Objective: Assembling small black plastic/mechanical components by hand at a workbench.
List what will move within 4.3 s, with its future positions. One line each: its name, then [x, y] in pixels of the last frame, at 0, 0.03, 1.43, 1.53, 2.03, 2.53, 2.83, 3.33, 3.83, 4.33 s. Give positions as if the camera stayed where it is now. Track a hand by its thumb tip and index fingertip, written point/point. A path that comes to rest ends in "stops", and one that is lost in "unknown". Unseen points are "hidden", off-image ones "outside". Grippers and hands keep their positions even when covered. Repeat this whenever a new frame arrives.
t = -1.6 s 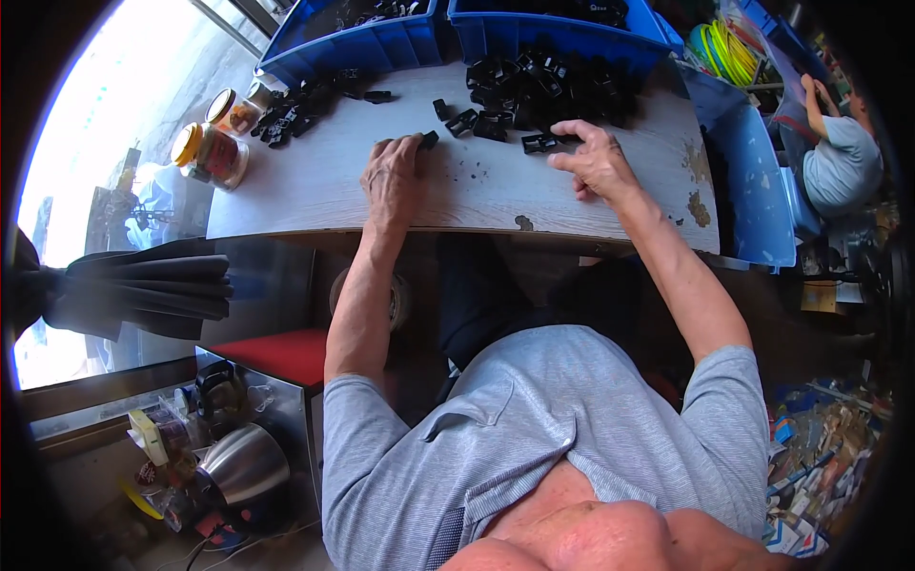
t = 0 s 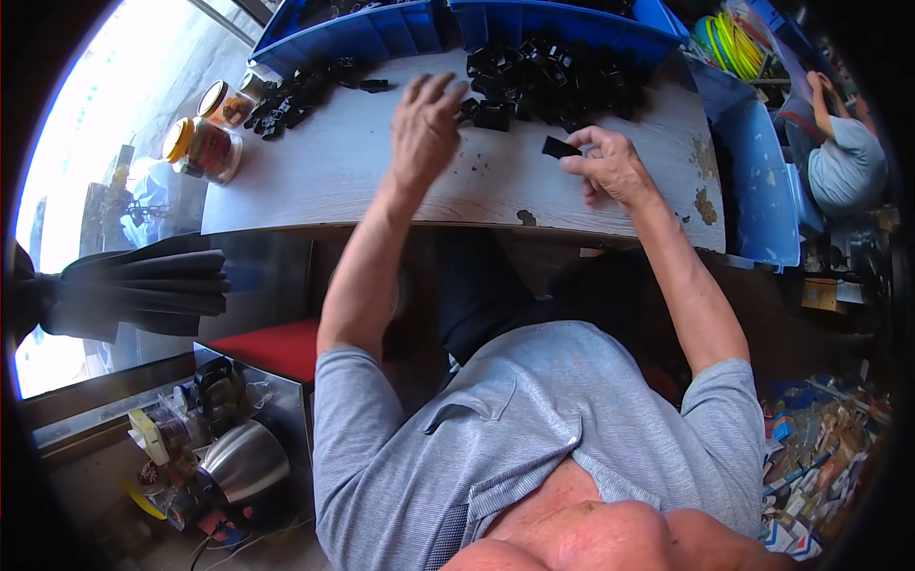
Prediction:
black plastic housing: hidden hidden [559, 149] [558, 152] [557, 153] [555, 151] [554, 151] [627, 135] hidden hidden
black plastic insert: [375, 86] [375, 86] [375, 86] [375, 86] [375, 86] [375, 86] [375, 86] [380, 84] [398, 107] hidden
left hand: [461, 118]/[485, 95] [443, 112]/[466, 86] [542, 146]/[539, 126] [545, 146]/[541, 125] [539, 152]/[544, 134] [539, 166]/[551, 147] [534, 174]/[547, 149] [390, 83]/[374, 71] [412, 129]/[411, 99] [419, 142]/[426, 116]
right hand: [565, 162]/[569, 145] [572, 162]/[576, 144] [574, 147]/[576, 149] [569, 152]/[569, 153] [563, 155]/[561, 133] [562, 162]/[558, 143] [555, 163]/[549, 143] [630, 147]/[635, 141] [629, 134]/[632, 131] [514, 137]/[518, 115]

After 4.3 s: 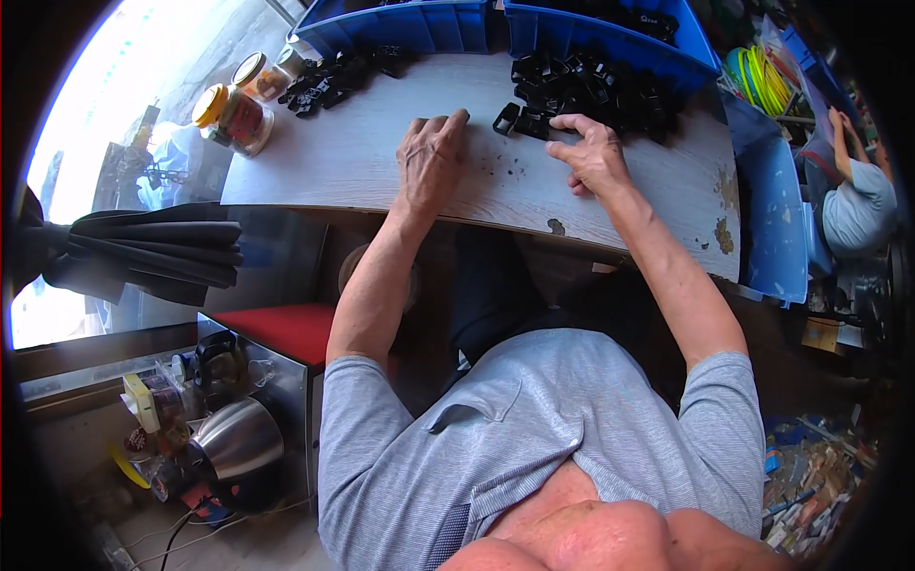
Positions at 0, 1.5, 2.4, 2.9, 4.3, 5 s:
black plastic housing: [533, 126] [550, 150] [550, 146] [558, 146] hidden hidden
left hand: [454, 140]/[465, 115] [520, 172]/[548, 144] [358, 119]/[354, 104] [373, 97]/[371, 85] [469, 118]/[461, 99] [479, 123]/[474, 105]
right hand: [548, 146]/[554, 126] [553, 167]/[545, 148] [550, 158]/[561, 145] [557, 158]/[567, 146] [547, 145]/[550, 118] [530, 140]/[533, 132]

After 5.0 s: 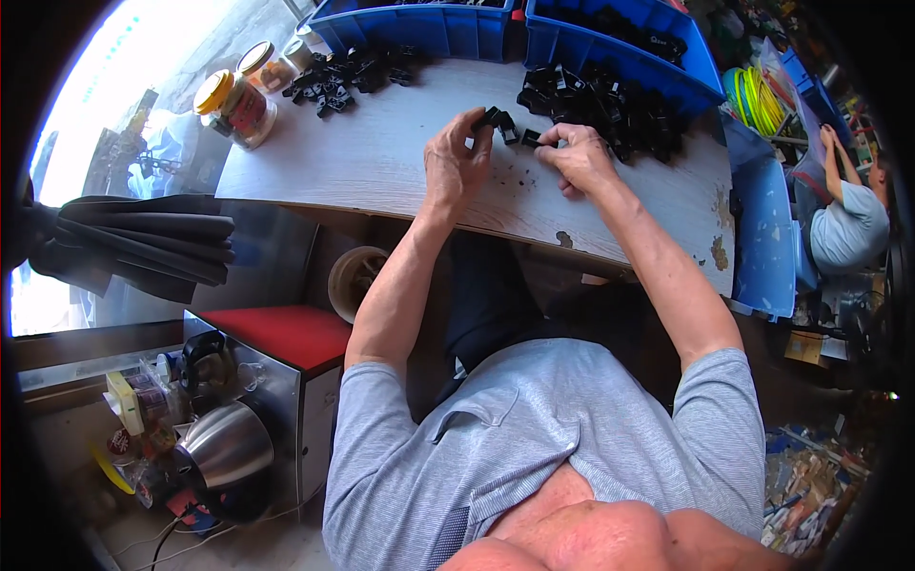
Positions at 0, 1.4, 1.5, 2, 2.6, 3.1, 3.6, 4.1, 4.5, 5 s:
black plastic housing: [535, 138] [566, 168] [579, 172] [723, 188] hidden hidden hidden hidden hidden hidden
black plastic insert: hidden hidden hidden [384, 113] [432, 124] [521, 143] [559, 156] hidden hidden hidden
black plastic housing: hidden hidden hidden hidden [616, 148] [599, 145] [571, 160] [576, 174] [578, 175] hidden
left hand: [490, 131]/[486, 112] [419, 124]/[436, 97] [336, 112]/[338, 87] [374, 132]/[385, 104] [417, 142]/[431, 113] [522, 155]/[521, 135] [551, 167]/[558, 148] [553, 182]/[573, 165] [546, 202]/[571, 169] [386, 136]/[393, 110]
right hand: [539, 151]/[540, 144] [561, 179]/[568, 167] [576, 182]/[587, 171] [716, 184]/[718, 186] [594, 151]/[607, 139] [598, 155]/[601, 154] [561, 175]/[567, 161] [561, 186]/[561, 170] [560, 186]/[559, 171] [679, 174]/[683, 168]

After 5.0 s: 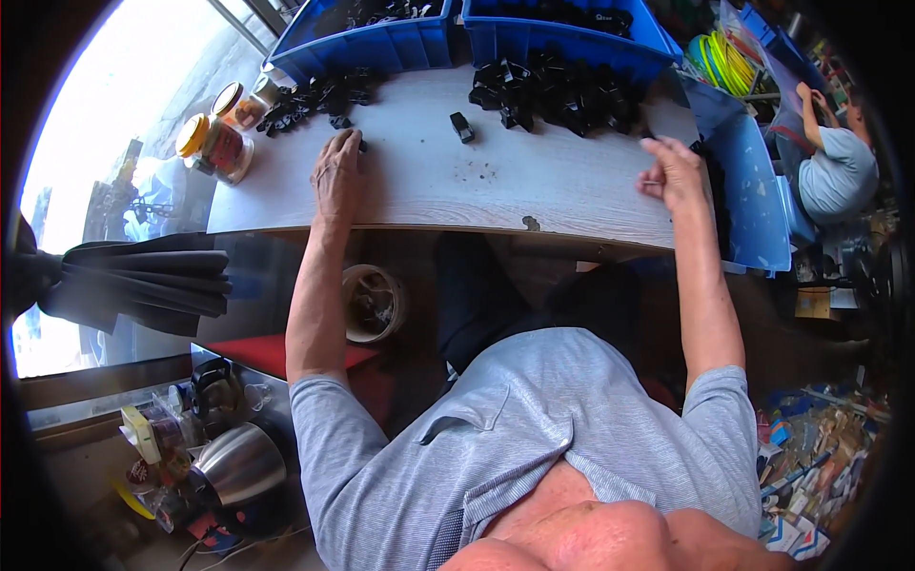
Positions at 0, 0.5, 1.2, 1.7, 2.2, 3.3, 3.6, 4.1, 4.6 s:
black plastic insert: [360, 144] [395, 130] [432, 148] [505, 164] [536, 159] hidden hidden hidden hidden
black plastic housing: hidden hidden [567, 135] [567, 162] [555, 169] [573, 166] [613, 151] hidden hidden
black plastic insert: [340, 121] [340, 121] [340, 121] [340, 121] [340, 121] [340, 121] [346, 122] [355, 123] [364, 122]
left hand: [356, 154]/[360, 129] [387, 131]/[382, 124] [430, 158]/[429, 140] [498, 175]/[500, 155] [525, 170]/[531, 150] [456, 137]/[454, 114] [351, 124]/[340, 117] [349, 130]/[347, 125] [368, 125]/[358, 119]
right hand: [644, 143]/[649, 138] [596, 143]/[604, 129] [569, 141]/[575, 134] [566, 159]/[576, 153] [560, 182]/[564, 165] [571, 178]/[575, 165] [611, 160]/[617, 153] [642, 131]/[647, 136] [551, 129]/[572, 139]

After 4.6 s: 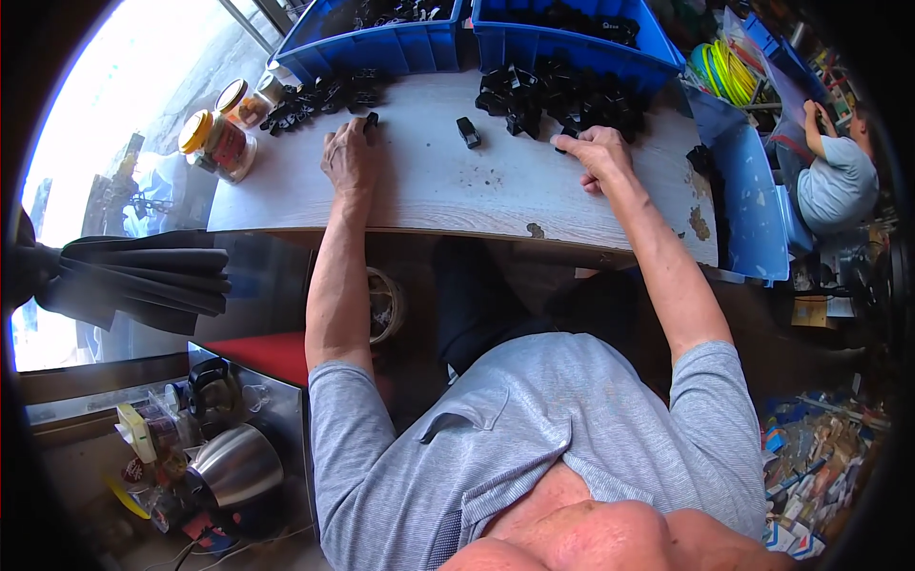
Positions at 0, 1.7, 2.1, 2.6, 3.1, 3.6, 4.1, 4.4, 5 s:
black plastic housing: [568, 136] [615, 161] [720, 178] hidden hidden hidden hidden hidden hidden
black plastic housing: [467, 131] [467, 131] [467, 131] [467, 131] [467, 131] [467, 131] [494, 139] [500, 143] [506, 144]
black plastic insert: hidden hidden hidden hidden hidden [412, 117] [459, 133] hidden hidden
left hand: [373, 128]/[364, 121] [530, 191]/[540, 165] [519, 178]/[526, 157] [502, 143]/[497, 137] [371, 114]/[374, 99] [405, 127]/[409, 112] [452, 141]/[455, 124] [488, 151]/[501, 136] [497, 164]/[518, 141]
right hand: [556, 137]/[576, 147] [585, 178]/[590, 169] [720, 164]/[722, 170] [676, 158]/[675, 159] [604, 167]/[607, 160] [525, 164]/[528, 141] [503, 156]/[503, 133] [507, 159]/[509, 143] [514, 164]/[511, 152]

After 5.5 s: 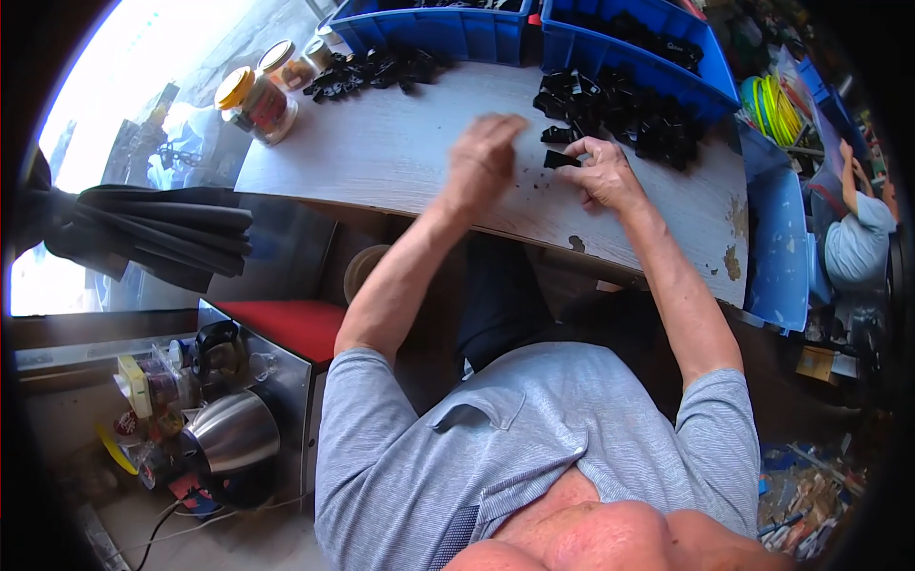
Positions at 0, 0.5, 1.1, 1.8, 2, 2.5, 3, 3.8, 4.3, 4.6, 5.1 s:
black plastic housing: [562, 160] [729, 190] hidden hidden hidden hidden hidden hidden hidden hidden hidden
black plastic housing: [558, 136] [558, 136] [558, 136] [554, 133] [550, 141] [566, 154] [573, 149] [579, 155] [583, 158] [580, 159] [607, 176]
black plastic insert: hidden [432, 94] [494, 133] [544, 127] [539, 132] [556, 152] [542, 142] hidden hidden hidden hidden
left hand: [502, 147]/[523, 117] [428, 119]/[441, 95] [479, 149]/[492, 122] [537, 132]/[541, 122] [535, 140]/[539, 125] [541, 160]/[555, 145] [537, 154]/[542, 133] [560, 158]/[582, 146] [556, 176]/[579, 151] [554, 178]/[571, 149] [533, 154]/[535, 140]
right hand: [561, 172]/[566, 160] [725, 181]/[726, 183] [579, 148]/[587, 131] [547, 147]/[551, 151] [544, 153]/[550, 156] [553, 168]/[560, 174] [571, 165]/[581, 161] [577, 170]/[571, 152] [577, 173]/[571, 156] [574, 170]/[573, 155] [601, 183]/[607, 172]

